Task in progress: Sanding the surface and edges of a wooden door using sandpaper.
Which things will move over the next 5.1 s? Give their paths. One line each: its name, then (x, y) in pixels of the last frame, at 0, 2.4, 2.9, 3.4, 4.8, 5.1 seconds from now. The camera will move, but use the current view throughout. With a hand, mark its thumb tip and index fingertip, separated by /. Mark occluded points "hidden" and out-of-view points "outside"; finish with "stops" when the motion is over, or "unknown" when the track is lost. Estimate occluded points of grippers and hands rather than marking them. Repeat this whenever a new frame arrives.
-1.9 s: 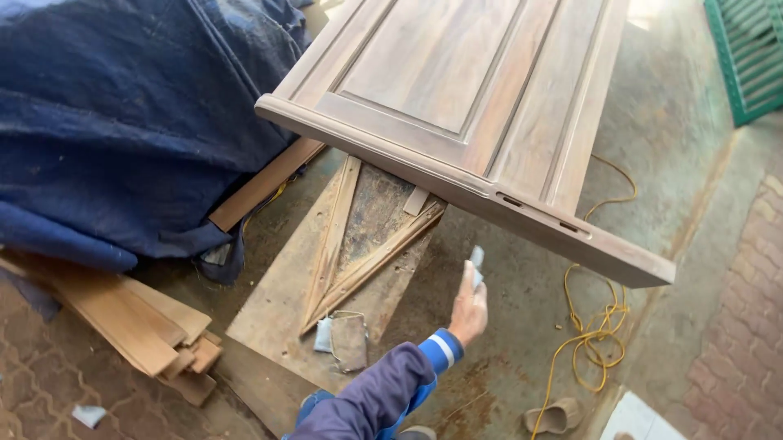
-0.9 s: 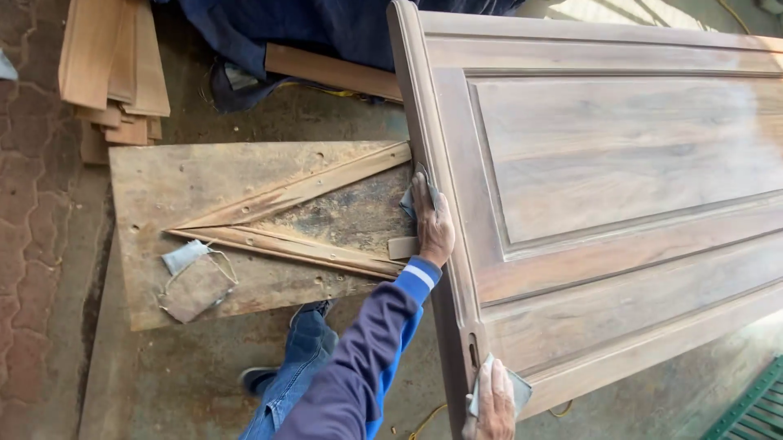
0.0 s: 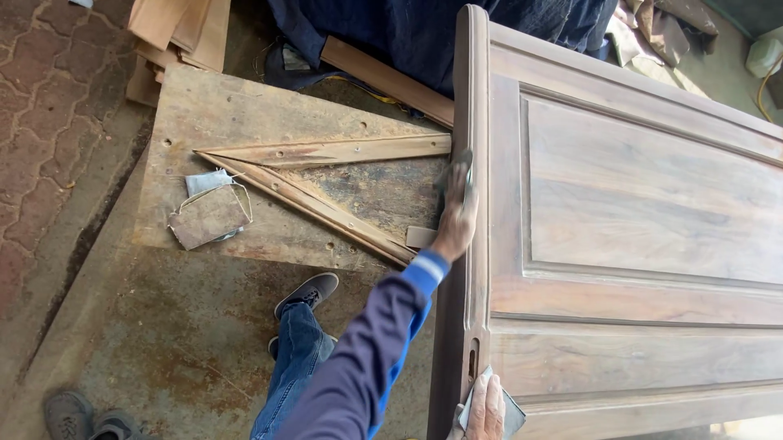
folded blue-grey sandpaper: (460, 177) (451, 7) (447, 15) (457, 31) (447, 233) (413, 263)
folded whitish-grey sandpaper: (495, 408) hidden hidden hidden outside outside
left hand: (473, 203)/(466, 173) (462, 17)/(449, 16) (458, 24)/(443, 21) (464, 48)/(452, 39) (461, 252)/(449, 229) (405, 268)/(411, 247)

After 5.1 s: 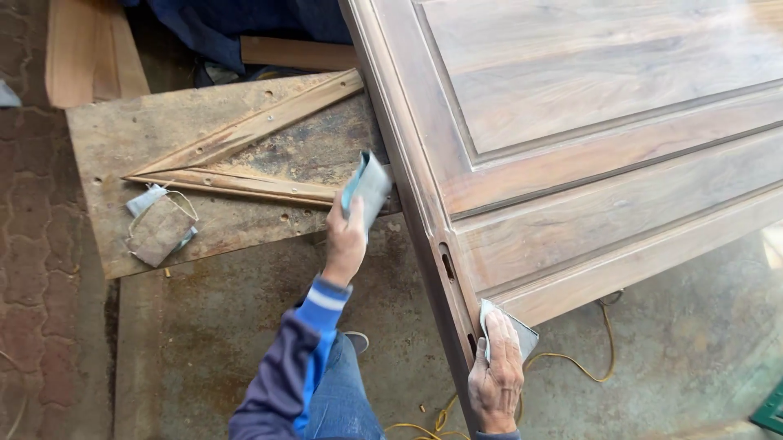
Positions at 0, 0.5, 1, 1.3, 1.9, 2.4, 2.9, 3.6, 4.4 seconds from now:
folded blue-grey sandpaper: (366, 189) (409, 224) (435, 283) (407, 213) (440, 306) (453, 342) (416, 252) (455, 369) (427, 290)
folded whitish-grey sandpaper: (510, 332) (508, 332) (508, 324) (504, 331) (510, 404) (517, 409) outside outside outside
left hand: (359, 196)/(360, 177) (419, 242)/(409, 217) (435, 295)/(428, 262) (417, 241)/(407, 215) (453, 344)/(440, 310) (464, 369)/(449, 334) (432, 295)/(421, 259) (467, 389)/(456, 347) (442, 321)/(436, 302)
right hand: (485, 340)/(493, 314) (481, 339)/(489, 313) (484, 333)/(490, 307) (483, 341)/(487, 315) (504, 406)/(508, 378) (514, 421)/(514, 394) outside/(531, 425) outside/(529, 421) outside/(524, 422)

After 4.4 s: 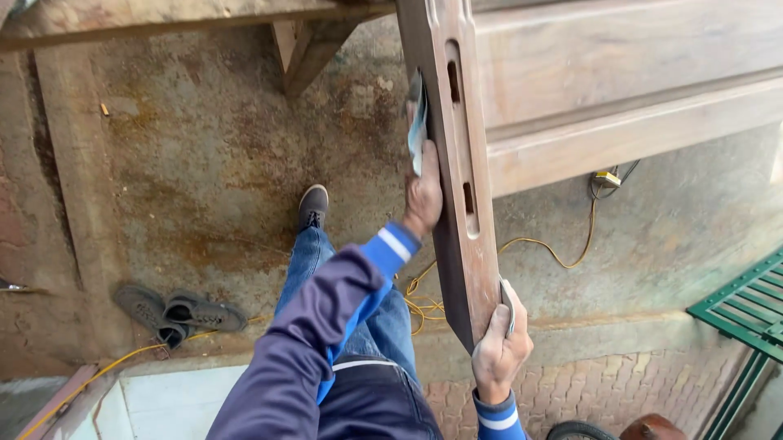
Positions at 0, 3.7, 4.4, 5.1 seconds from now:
folded blue-grey sandpaper: (417, 120) (415, 140) (455, 315) (460, 306)
folded whitish-grey sandpaper: (508, 308) hidden (509, 299) (508, 287)
left hand: (431, 163)/(427, 138) (431, 166)/(414, 123) (463, 334)/(450, 302) (464, 331)/(450, 293)

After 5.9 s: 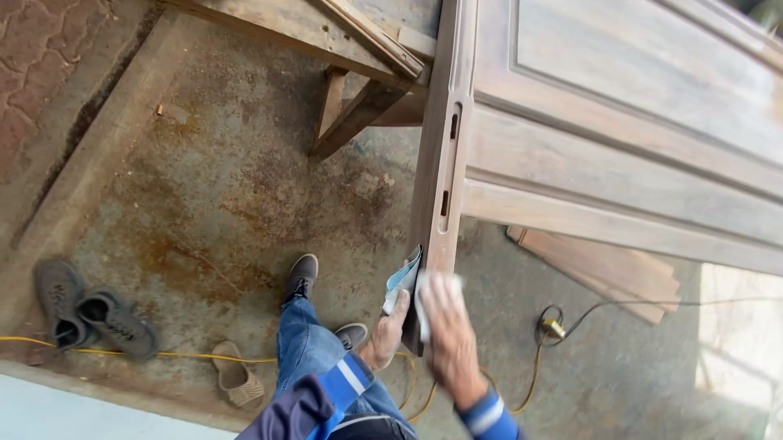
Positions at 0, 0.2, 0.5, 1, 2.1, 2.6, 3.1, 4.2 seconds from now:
folded blue-grey sandpaper: (403, 277) (398, 277) (393, 276) (390, 275) (438, 59) (433, 59) (431, 79) (398, 265)
folded whitish-grey sandpaper: (439, 301) (448, 257) (442, 272) (447, 257) (444, 294) hidden hidden (483, 376)
left hand: (402, 295)/(419, 282) (397, 288)/(413, 278) (394, 282)/(411, 279) (392, 280)/(406, 285) (443, 76)/(444, 90) (434, 74)/(441, 84) (435, 98)/(440, 113) (400, 293)/(410, 283)
right hand: (434, 325)/(426, 286) (437, 291)/(433, 249) (427, 299)/(429, 254) (439, 286)/(436, 242) (426, 295)/(435, 282) unknown

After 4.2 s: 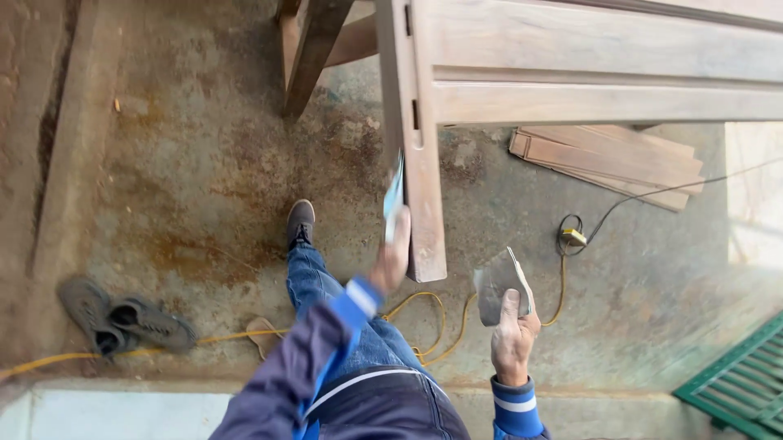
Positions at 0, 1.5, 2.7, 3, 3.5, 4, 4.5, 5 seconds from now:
folded blue-grey sandpaper: (394, 198) (389, 145) (393, 144) (394, 140) (395, 135) (389, 141) (395, 158) (427, 149)
folded whitish-grey sandpaper: (503, 286) (439, 199) (450, 163) (453, 239) (460, 246) (463, 243) (457, 228) (694, 97)
left hand: (402, 226)/(412, 214) (410, 157)/(414, 154) (413, 150)/(416, 150) (414, 152)/(417, 156) (415, 146)/(412, 143) (398, 141)/(421, 142) (393, 145)/(416, 139) (450, 171)/(441, 121)
right hand: (511, 290)/(505, 275) (437, 196)/(425, 174) (450, 172)/(440, 147) (450, 244)/(442, 218) (455, 248)/(453, 221) (453, 273)/(433, 244) (451, 242)/(428, 227) (667, 107)/(668, 81)

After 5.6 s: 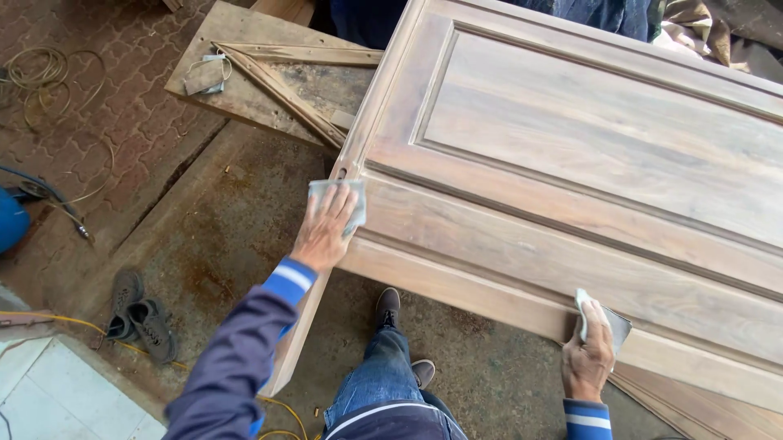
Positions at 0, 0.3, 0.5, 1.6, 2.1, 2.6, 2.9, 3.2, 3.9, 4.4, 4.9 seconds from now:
folded blue-grey sandpaper: (336, 204) (329, 172) (317, 227) hidden hidden (334, 264) (325, 240) (319, 220) (320, 218) (320, 219) (317, 224)
folded whitish-grey sandpaper: (603, 321) (438, 202) (358, 192) (437, 24) (443, 32) (427, 51) (405, 100) (374, 184) (351, 214) (343, 234) (337, 319)
left hand: (353, 226)/(352, 191) (344, 189)/(338, 159) (317, 240)/(307, 210) unknown
right hand: (583, 327)/(585, 299) (444, 220)/(441, 205) (355, 192)/(354, 196) (439, 3)/(438, 6) (442, 28)/(445, 20) (426, 40)/(422, 45) (406, 88)/(398, 86) (377, 175)/(372, 173) (359, 213)/(353, 187) (339, 235)/(340, 219) (332, 317)/(335, 301)

